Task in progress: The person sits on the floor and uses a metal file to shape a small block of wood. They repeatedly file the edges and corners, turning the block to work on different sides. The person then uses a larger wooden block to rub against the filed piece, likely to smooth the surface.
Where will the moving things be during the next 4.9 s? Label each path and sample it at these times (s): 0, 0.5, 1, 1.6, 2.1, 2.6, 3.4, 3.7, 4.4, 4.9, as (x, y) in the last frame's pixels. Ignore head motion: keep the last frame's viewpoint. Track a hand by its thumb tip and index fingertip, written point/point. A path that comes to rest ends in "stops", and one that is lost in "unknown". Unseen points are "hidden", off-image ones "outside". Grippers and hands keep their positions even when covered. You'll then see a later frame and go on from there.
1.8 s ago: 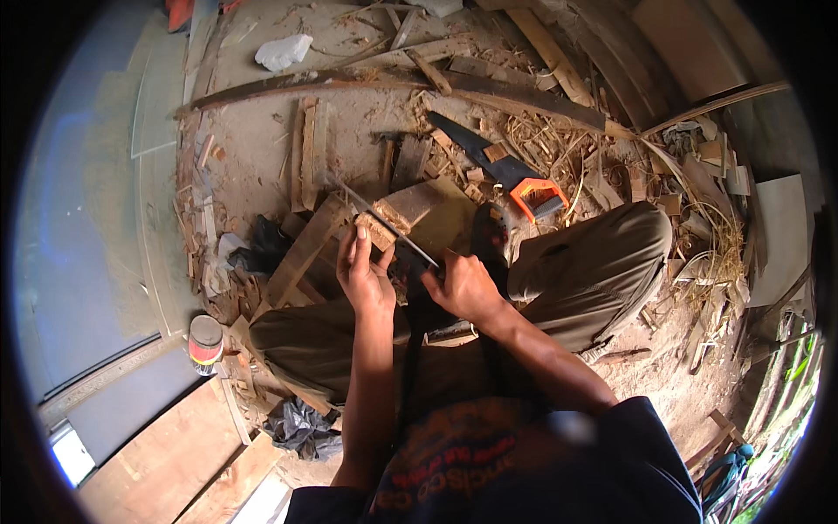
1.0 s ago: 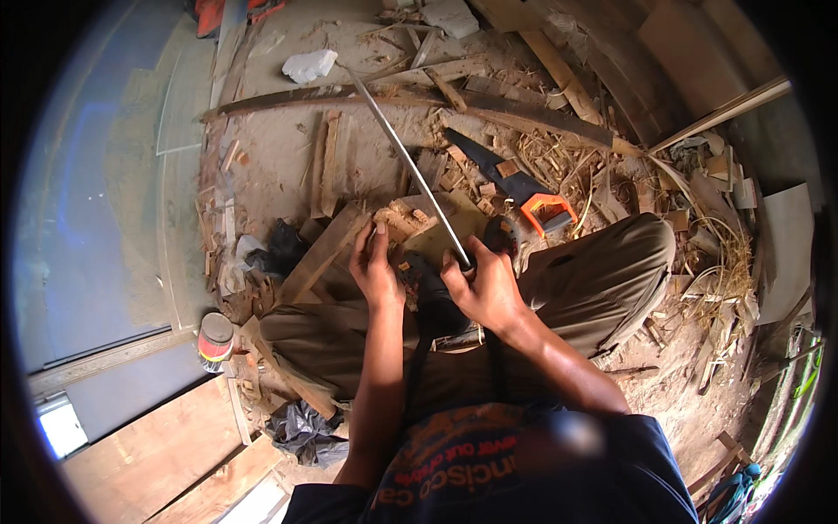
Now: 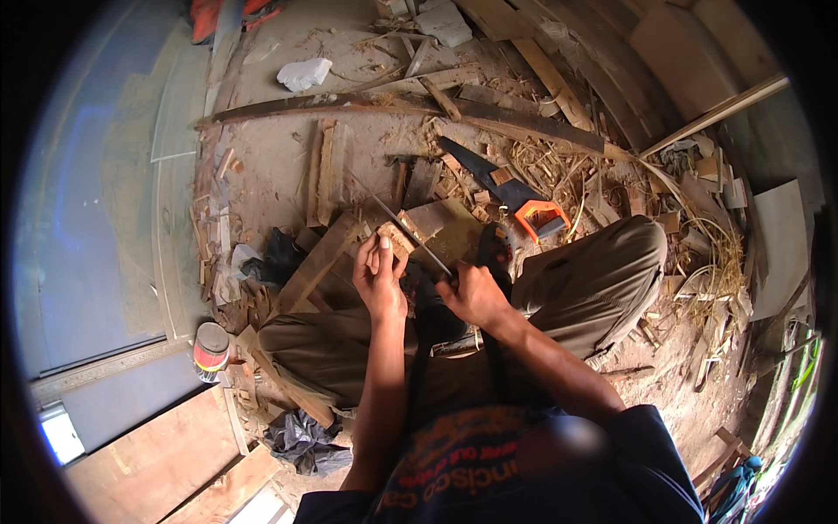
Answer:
long metal blade (machete or file): (399, 225) (407, 235) (418, 225) (423, 219) (472, 211) (478, 171) (392, 283) (397, 280) (589, 82) (406, 210)
dark wooden plank with notched end: (414, 229) (411, 227) (423, 222) (409, 216) (420, 209) (392, 214) (427, 246) (425, 243) (372, 262) (405, 262)
left hand: (383, 241)/(380, 231) (382, 236)/(377, 229) (410, 236)/(394, 222) (395, 229)/(379, 213) (404, 225)/(390, 208) (421, 217)/(400, 202) (463, 273)/(436, 231) (456, 267)/(431, 229) (375, 217)/(370, 216) (427, 236)/(412, 222)
right hand: (441, 282)/(454, 274) (441, 278)/(452, 270) (457, 278)/(475, 261) (444, 276)/(456, 273) (486, 241)/(500, 231) (489, 245)/(496, 243) (494, 253)/(494, 229) (490, 244)/(492, 224) (580, 158)/(588, 169) (497, 228)/(501, 212)

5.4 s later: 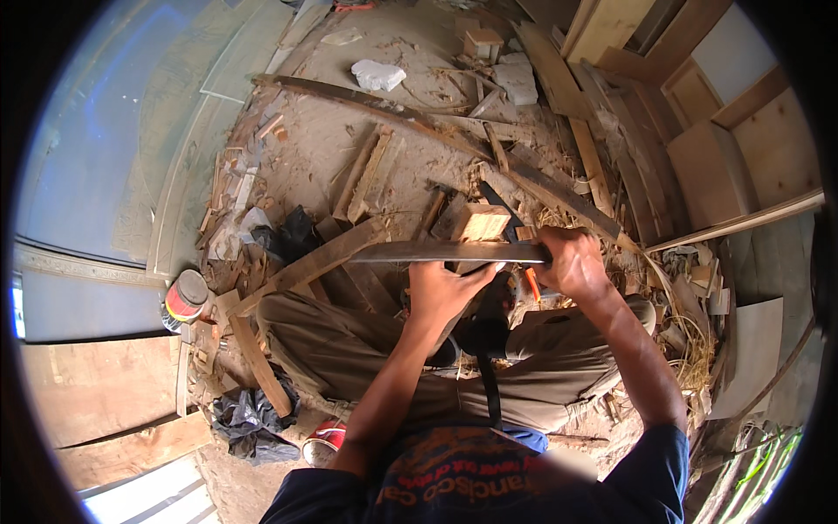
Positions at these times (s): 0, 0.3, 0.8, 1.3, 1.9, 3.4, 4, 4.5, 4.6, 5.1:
long metal blade (machete or file): (452, 252) (638, 166) (453, 255) (573, 216) (520, 247) hidden hidden hidden hidden hidden
dark wooden plank with notched end: (471, 236) (431, 268) (458, 270) (412, 285) (413, 288) (405, 264) (396, 295) (474, 244) (481, 240) (472, 239)
thick brown wooden block: (330, 255) (330, 255) (330, 255) (330, 255) (330, 255) (330, 255) (330, 255) (330, 255) (335, 256) (292, 234)
left hand: (495, 265)/(477, 238) (448, 225)/(437, 221) (485, 262)/(472, 245) (348, 253)/(398, 229) (334, 234)/(388, 231) (320, 241)/(337, 223) (345, 272)/(362, 274) (292, 281)/(305, 297) (292, 280)/(303, 294) (266, 236)/(257, 235)
right hand: (538, 263)/(544, 244) (591, 226)/(591, 234) (542, 273)/(550, 253) (565, 244)/(568, 260) (515, 280)/(529, 272) (513, 246)/(491, 260) (444, 320)/(447, 280) (473, 280)/(488, 264) (481, 275)/(496, 263) (473, 254)/(477, 249)

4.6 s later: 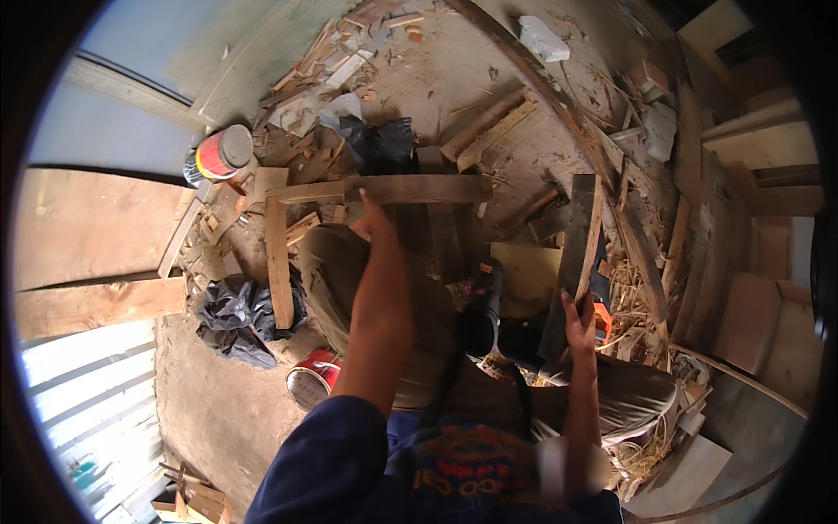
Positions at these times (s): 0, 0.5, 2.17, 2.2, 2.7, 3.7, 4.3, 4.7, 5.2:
dark wooden plank with notched end: (577, 262) (576, 259) (499, 280) (499, 279) (493, 302) (472, 181) (454, 181) (471, 192) (497, 212)
thick brown wooden block: (419, 189) (413, 147) (391, 280) (380, 273) (386, 265) (399, 250) (401, 292) (405, 282) (407, 298)
left hand: (361, 190)/(362, 208) (377, 137)/(362, 128) (408, 236)/(419, 208) (394, 230)/(419, 207) (386, 266)/(431, 231) (392, 146)/(405, 133) (331, 150)/(380, 134) (388, 165)/(398, 145) (401, 188)/(411, 171)
right hand: (564, 296)/(574, 288) (573, 275)/(570, 268) (534, 303)/(535, 305) (532, 304)/(532, 301) (526, 336)/(528, 304) (523, 222)/(531, 167) (519, 220)/(497, 171) (531, 231)/(511, 181) (497, 246)/(481, 186)

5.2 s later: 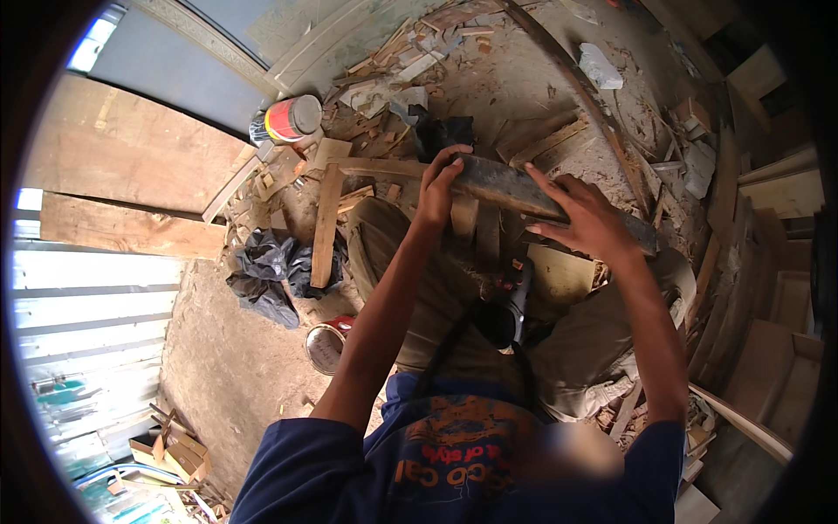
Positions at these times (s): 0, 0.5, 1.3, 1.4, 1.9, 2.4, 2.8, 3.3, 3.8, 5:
dark wooden plank with notched end: (540, 196) (527, 184) (558, 241) (554, 253) hidden hidden hidden hidden hidden hidden
thick brown wooden block: (463, 214) (475, 203) (443, 206) (436, 207) (397, 189) (410, 163) (417, 166) (441, 186) (442, 190) (462, 188)
hammer with wooden handle: (576, 218) (576, 218) (576, 218) (576, 218) hidden hidden hidden (566, 235) (559, 204) (591, 161)
left hand: (459, 163)/(470, 152) (493, 220)/(466, 169) (460, 219)/(441, 180) (444, 216)/(428, 179) (290, 191)/(308, 166) (331, 192)/(350, 174) (302, 184)/(313, 161) (450, 196)/(421, 163) (463, 204)/(437, 170) (478, 203)/(454, 173)
right hand: (536, 226)/(529, 169) (535, 212)/(531, 168) (556, 263)/(568, 232) (554, 273)/(567, 246) (537, 200)/(528, 201) (501, 170)/(484, 134) (551, 183)/(539, 177) (549, 219)/(555, 221) (552, 218)/(564, 206) (544, 237)/(510, 232)

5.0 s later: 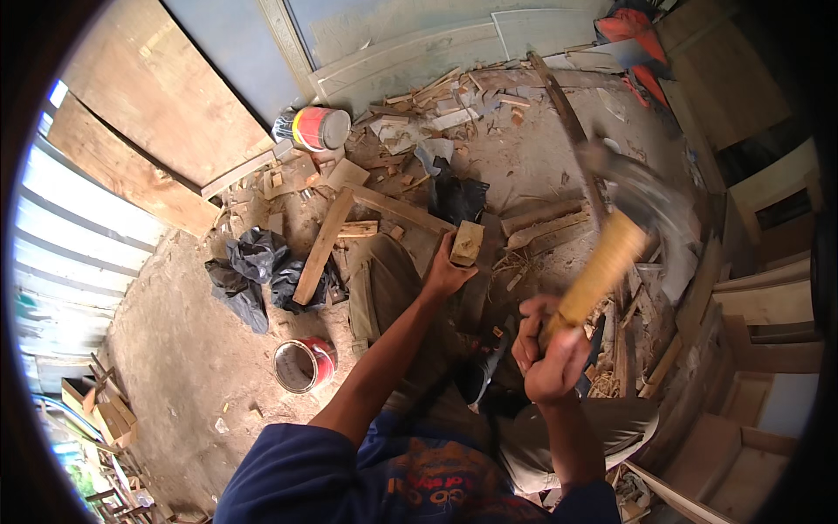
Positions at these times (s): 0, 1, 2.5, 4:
thick brown wooden block: (466, 249) (465, 250) (484, 256) (475, 252)
hammer with wooden handle: (602, 269) (652, 268) (660, 307) (600, 272)
right hand: (553, 326)/(521, 312) (609, 314)/(562, 322) (616, 357)/(556, 360) (576, 331)/(532, 350)

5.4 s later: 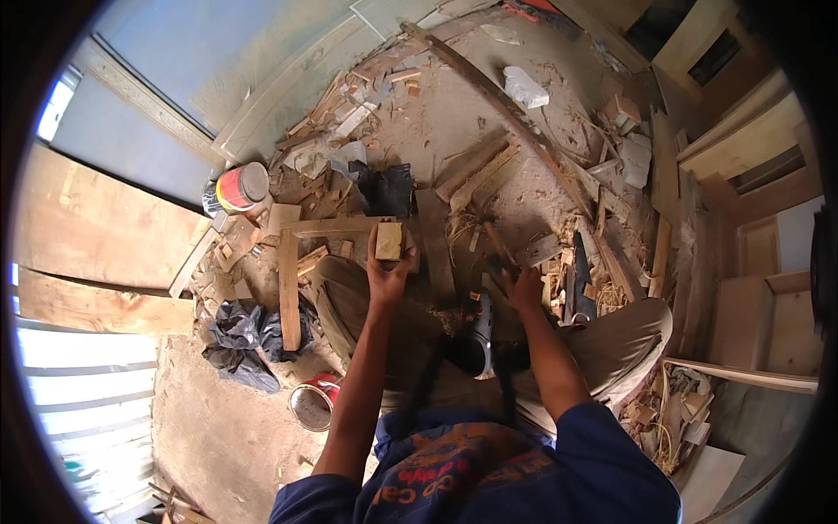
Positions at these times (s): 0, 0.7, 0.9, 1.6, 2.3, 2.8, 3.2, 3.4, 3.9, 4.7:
dark wooden plank with notched end: (503, 272) (482, 239) (485, 243) (484, 236) stops
thick brown wooden block: (390, 244) (399, 240) (399, 241) (404, 257) (407, 258) (408, 259) (410, 258) (411, 257) (413, 255) hidden
left hand: (412, 249)/(383, 222) (392, 248)/(384, 214) (377, 241)/(392, 210) (379, 223)/(403, 203) (363, 217)/(395, 193) (397, 217)/(407, 199) (396, 220)/(406, 201) (396, 221)/(404, 205) (391, 222)/(398, 209) (382, 218)/(395, 198)
right hand: (506, 270)/(527, 262) (491, 277)/(487, 238) (490, 264)/(466, 235) (489, 258)/(454, 232) (486, 252)/(458, 230) (490, 246)/(458, 225) (491, 247)/(456, 225) (486, 245)/(459, 217) (549, 264)/(531, 265) (574, 234)/(570, 235)

